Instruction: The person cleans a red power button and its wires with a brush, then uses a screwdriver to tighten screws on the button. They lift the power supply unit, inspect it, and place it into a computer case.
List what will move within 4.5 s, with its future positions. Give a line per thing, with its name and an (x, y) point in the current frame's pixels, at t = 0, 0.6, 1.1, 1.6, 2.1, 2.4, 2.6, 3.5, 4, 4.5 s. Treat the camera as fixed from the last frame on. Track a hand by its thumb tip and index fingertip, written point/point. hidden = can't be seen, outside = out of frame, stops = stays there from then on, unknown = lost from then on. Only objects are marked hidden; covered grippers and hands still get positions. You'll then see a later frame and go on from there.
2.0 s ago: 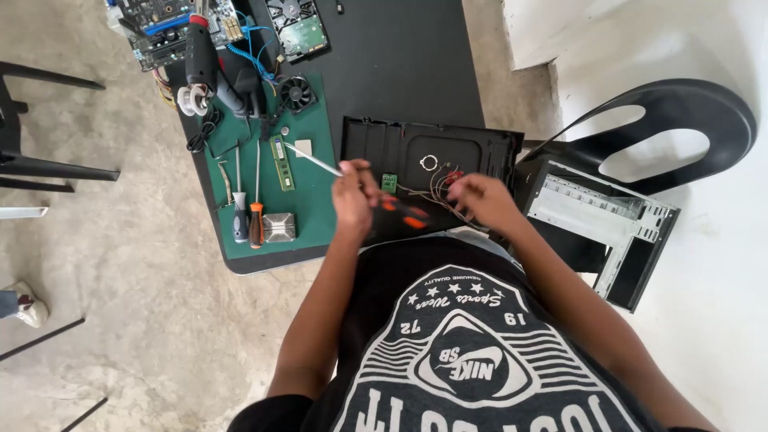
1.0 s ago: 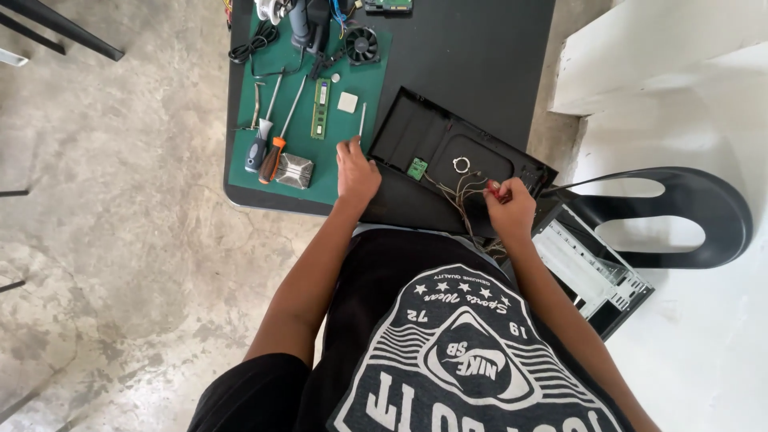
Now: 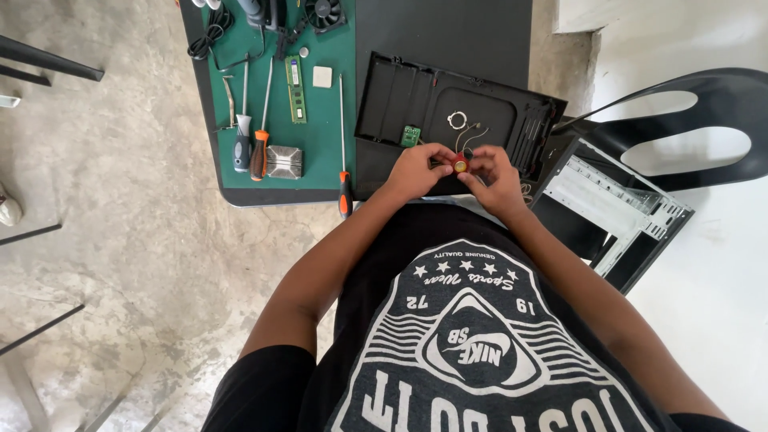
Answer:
red power button: (460, 164) (464, 168) (466, 172) (465, 169) (499, 140) (481, 133) (471, 136) (460, 151) (459, 164) (469, 155)
left hand: (451, 169)/(456, 158) (456, 175)/(461, 161) (456, 174)/(459, 163) (453, 170)/(456, 161) (261, 128)/(263, 123) (250, 135)/(249, 129) (244, 134)/(245, 121) unknown
right hand: (461, 177)/(476, 152) (460, 174)/(462, 161) (467, 174)/(465, 164) (466, 173)/(469, 166) (505, 138)/(501, 140) (486, 130)/(482, 134) (478, 132)/(473, 138) (464, 146)/(465, 148) (458, 173)/(463, 162) (474, 159)/(472, 156)

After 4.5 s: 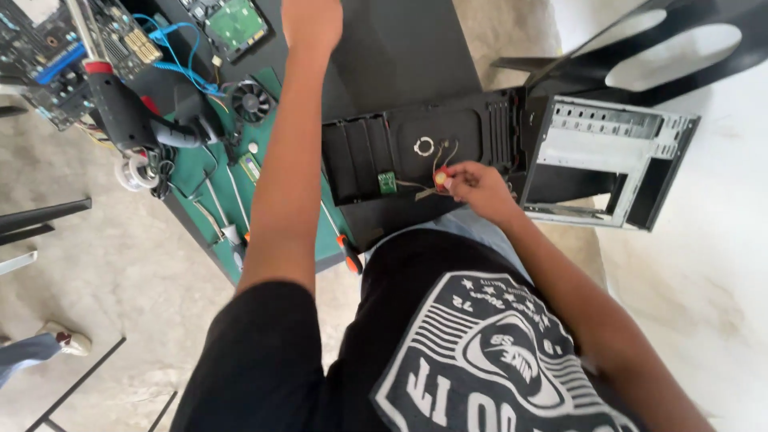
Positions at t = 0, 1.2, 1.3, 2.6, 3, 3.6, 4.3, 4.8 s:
red power button: (442, 179) (445, 174) (446, 174) (421, 160) (414, 162) hidden hidden hidden
brush with blue and yellow handle: hidden (472, 152) (499, 148) (491, 158) (496, 184) (470, 190) (481, 174) (493, 189)
bundle of colored wires: hidden (469, 205) (472, 202) (467, 194) (467, 196) (461, 194) (459, 190) (459, 196)
left hand: outside/(331, 14) (470, 186)/(459, 174) (460, 189)/(449, 160) (425, 168)/(420, 146) (436, 172)/(429, 149) (440, 156)/(431, 152) (428, 157)/(428, 149) (428, 162)/(427, 153)
right hand: (448, 181)/(445, 176) (468, 167)/(466, 153) (505, 142)/(495, 144) (494, 143)/(486, 155) (496, 190)/(494, 181) (466, 195)/(464, 190) (481, 179)/(474, 177) (487, 197)/(485, 190)

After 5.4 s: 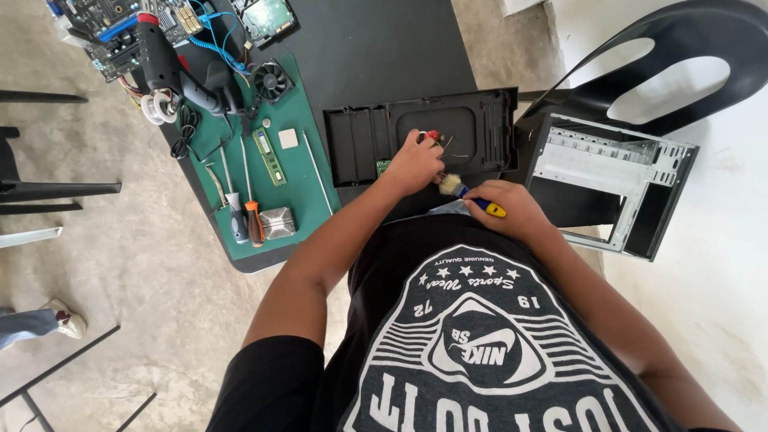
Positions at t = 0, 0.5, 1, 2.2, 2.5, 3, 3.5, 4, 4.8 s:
red power button: (432, 136) (430, 139) (428, 136) (426, 138) (425, 137) (425, 140) (424, 138) (420, 145) (420, 145)
brush with blue and yellow handle: (472, 197) (474, 188) (473, 177) (491, 193) (489, 186) (513, 198) (544, 193) (533, 198) (537, 175)
bundle of colored wires: (442, 181) (449, 176) (457, 181) (453, 182) (448, 176) (457, 189) (464, 188) (449, 181) (486, 150)
left hand: (436, 181)/(436, 169) (439, 172)/(437, 171) (437, 169)/(435, 167) (436, 170)/(434, 170) (436, 170)/(434, 171) (435, 170)/(433, 171) (429, 174)/(433, 165) (476, 191)/(482, 188) (470, 153)/(485, 144)
right hand: (466, 204)/(466, 199) (468, 192)/(469, 189) (466, 183)/(467, 182) (486, 192)/(485, 189) (484, 186)/(484, 183) (512, 196)/(510, 194) (545, 181)/(541, 188) (533, 188)/(529, 193) (534, 173)/(535, 168)

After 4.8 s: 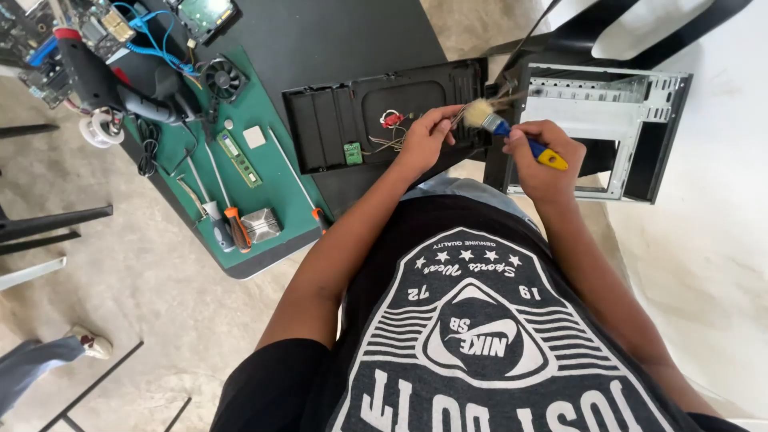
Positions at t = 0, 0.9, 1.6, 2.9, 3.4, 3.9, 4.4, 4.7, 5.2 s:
brush with blue and yellow handle: (514, 134) (476, 138) (485, 111) (441, 63) (212, 31) stops
bundle of colored wires: (462, 114) (463, 96) (441, 86) (376, 120) (382, 192) (385, 208) stops
left hand: (445, 119)/(459, 108) (437, 116)/(448, 99) (418, 111)/(431, 92) (385, 148)/(388, 136) (384, 212)/(389, 197) (407, 178)/(401, 165) (396, 132)/(392, 125) (395, 122)/(394, 120) (404, 135)/(398, 126)
right hand: (510, 132)/(511, 127) (479, 126)/(479, 128) (521, 87)/(515, 97) (495, 35)/(494, 39) (387, 92)/(380, 83) (406, 121)/(402, 114) (405, 131)/(400, 121) (402, 116)/(398, 104) (400, 114)/(395, 109)

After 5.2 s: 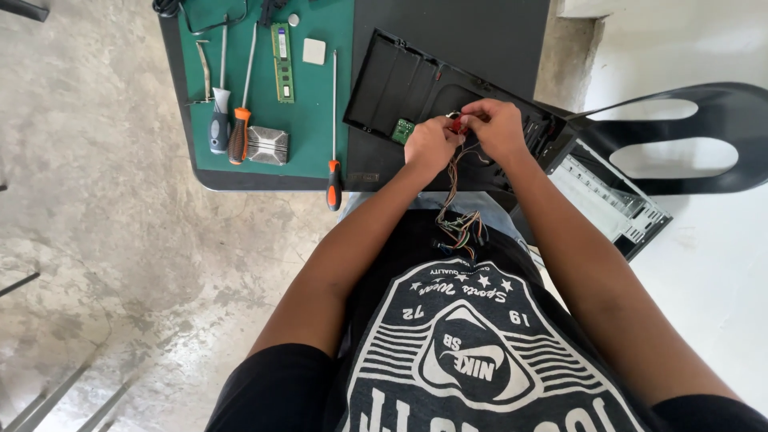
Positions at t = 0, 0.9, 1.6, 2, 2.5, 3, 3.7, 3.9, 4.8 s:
left hand: (457, 140)/(454, 127) (452, 133)/(444, 122) (454, 139)/(448, 118) (454, 145)/(447, 119) (453, 140)/(450, 119) (456, 143)/(452, 119) (455, 138)/(454, 120) (452, 132)/(453, 120) (448, 128)/(445, 127)

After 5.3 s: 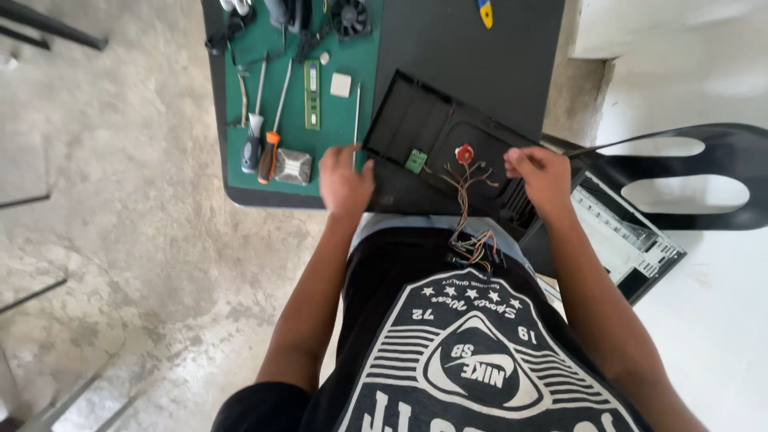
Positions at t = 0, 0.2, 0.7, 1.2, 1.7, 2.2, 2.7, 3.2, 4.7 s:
long screwdriver with orange and black handle: (355, 140) (354, 158) (348, 135) (392, 98) (410, 115) (494, 143) (518, 147) (535, 147) (605, 256)
bundle of colored wires: (468, 233) (468, 233) (479, 220) (479, 222) (503, 226) stops
left hand: (373, 168)/(359, 151) (356, 177)/(347, 177) (353, 154)/(355, 158) (405, 121)/(419, 129) (416, 154)/(418, 151) (372, 176)/(365, 189) (369, 171)/(365, 186) (369, 164)/(369, 182) (467, 172)/(453, 175)
right hand: (512, 148)/(509, 157) (538, 152)/(528, 153) (487, 238)/(493, 254) (457, 195)/(457, 176) (439, 187)/(439, 181) (501, 199)/(506, 195) (506, 183)/(510, 195) (511, 183)/(512, 182) (563, 288)/(568, 281)

